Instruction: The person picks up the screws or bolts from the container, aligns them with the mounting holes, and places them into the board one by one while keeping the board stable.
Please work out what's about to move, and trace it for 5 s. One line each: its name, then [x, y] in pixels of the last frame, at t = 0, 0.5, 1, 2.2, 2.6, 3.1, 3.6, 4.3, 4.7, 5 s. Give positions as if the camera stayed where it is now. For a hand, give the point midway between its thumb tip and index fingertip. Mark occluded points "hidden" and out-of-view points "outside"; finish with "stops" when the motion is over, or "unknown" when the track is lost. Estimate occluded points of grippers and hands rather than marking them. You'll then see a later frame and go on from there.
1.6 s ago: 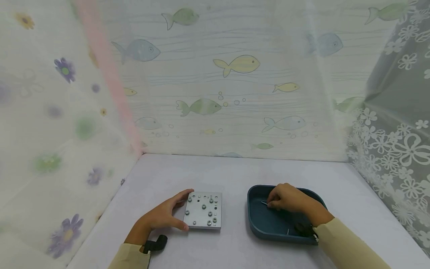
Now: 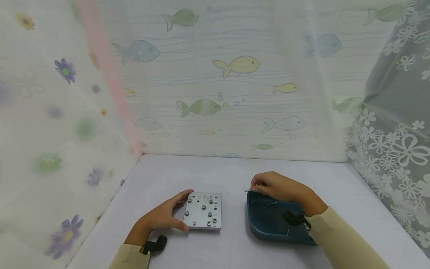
small silver screw: [249, 191] [235, 193] [223, 202] [216, 207] stops
right hand: [250, 190] [237, 192] [225, 201] [215, 207] [213, 208] [213, 208] [214, 207] [224, 197] [239, 196] [254, 201]

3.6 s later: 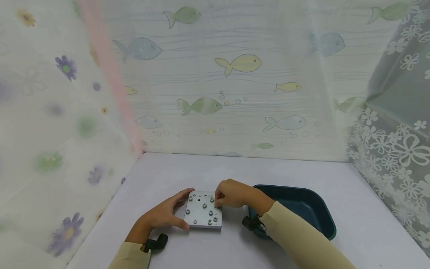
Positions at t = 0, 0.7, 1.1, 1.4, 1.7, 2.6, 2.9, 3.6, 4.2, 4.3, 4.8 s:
small silver screw: [289, 231] [289, 231] [289, 231] [289, 231] [289, 231] [289, 231] [286, 230] [274, 216] [276, 216] stops
right hand: [214, 206] [225, 195] [240, 195] [255, 200] [269, 208] [284, 227] [283, 229] [277, 219] [272, 214] stops

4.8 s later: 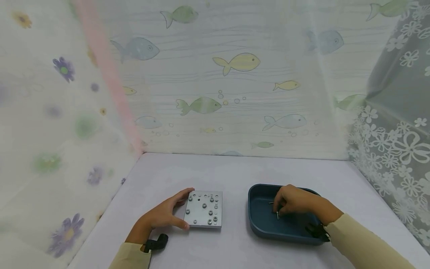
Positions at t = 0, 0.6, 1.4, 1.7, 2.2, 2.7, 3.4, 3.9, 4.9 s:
small silver screw: [277, 214] [272, 210] [254, 191] [245, 190] [232, 188] [223, 190] [210, 194] [201, 197] [199, 200]
right hand: [273, 213] [271, 210] [254, 192] [244, 190] [232, 188] [222, 189] [208, 192] [200, 196] [196, 199]

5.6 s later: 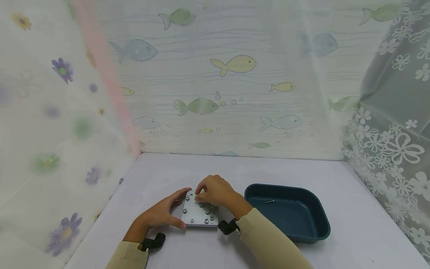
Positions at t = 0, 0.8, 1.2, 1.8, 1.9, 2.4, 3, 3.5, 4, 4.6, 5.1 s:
small silver screw: [269, 202] [269, 202] [269, 202] [269, 202] [269, 202] [269, 202] [269, 203] [269, 203] [270, 204] [272, 202] [259, 186]
right hand: [194, 197] [234, 189] [258, 192] [270, 197] [271, 199] [272, 203] [272, 204] [272, 205] [273, 205] [271, 201] [262, 188]

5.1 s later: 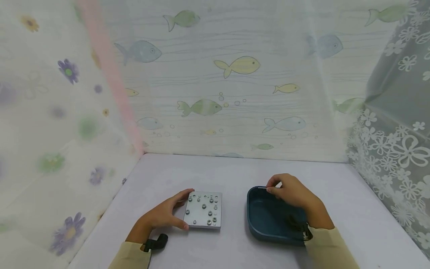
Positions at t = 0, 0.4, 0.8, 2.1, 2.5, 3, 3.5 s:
small silver screw: [262, 188] [252, 177] [237, 176] [216, 195] stops
right hand: [265, 189] [255, 177] [240, 176] [215, 192] [215, 192] [214, 196] [215, 197]

